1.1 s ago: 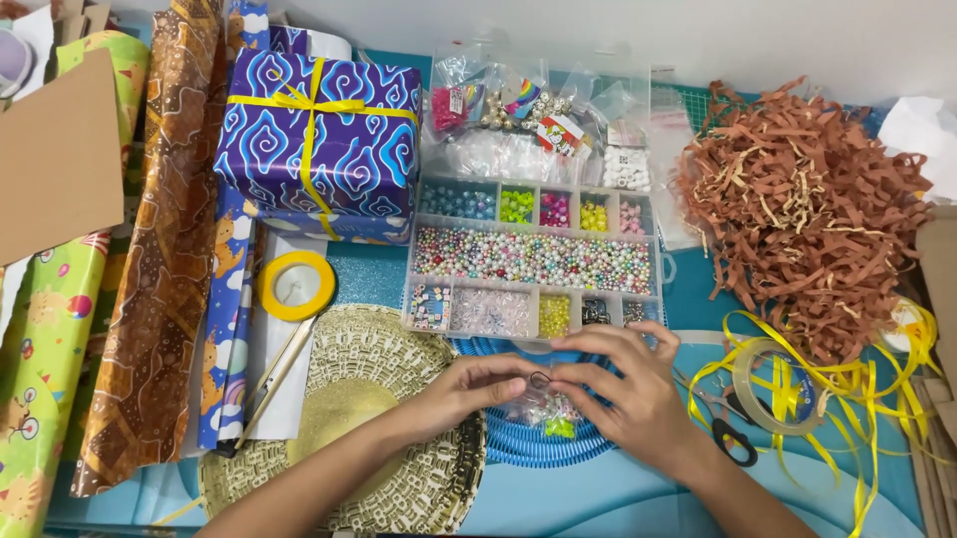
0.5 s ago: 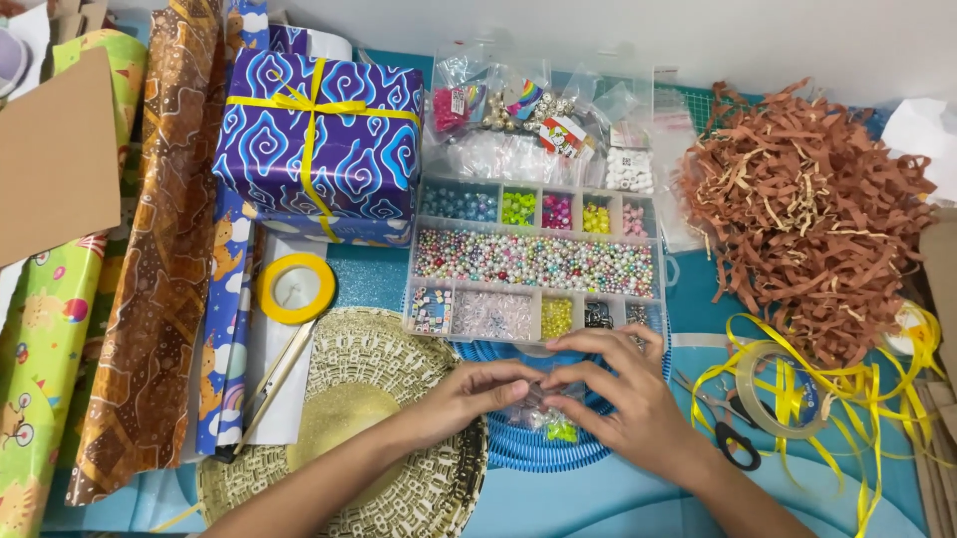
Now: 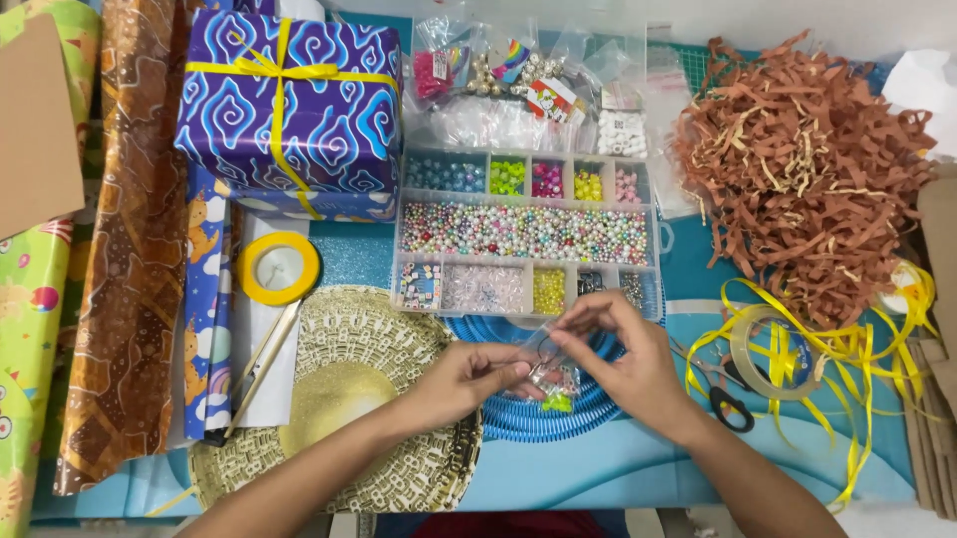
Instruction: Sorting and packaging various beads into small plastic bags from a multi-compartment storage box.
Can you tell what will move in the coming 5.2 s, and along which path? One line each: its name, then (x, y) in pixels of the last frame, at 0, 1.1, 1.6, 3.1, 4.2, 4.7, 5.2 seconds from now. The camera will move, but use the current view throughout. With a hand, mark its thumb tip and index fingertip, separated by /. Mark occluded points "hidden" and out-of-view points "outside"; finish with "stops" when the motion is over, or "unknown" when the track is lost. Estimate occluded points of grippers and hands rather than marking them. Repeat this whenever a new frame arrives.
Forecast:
flat brown cardboard box blank: (942, 254) (942, 254) (942, 254) (942, 254) (942, 254) (942, 254) outside
left hand: (527, 376)/(548, 368) (509, 375)/(511, 385) (514, 375)/(524, 383) (482, 385)/(466, 355) (500, 397)/(497, 359) (526, 393)/(526, 354) (508, 416)/(538, 353)
right hand: (555, 337)/(567, 317) (609, 350)/(597, 333) (620, 335)/(609, 324) (703, 309)/(693, 320) (928, 316)/outside outside (922, 339)/(942, 342)

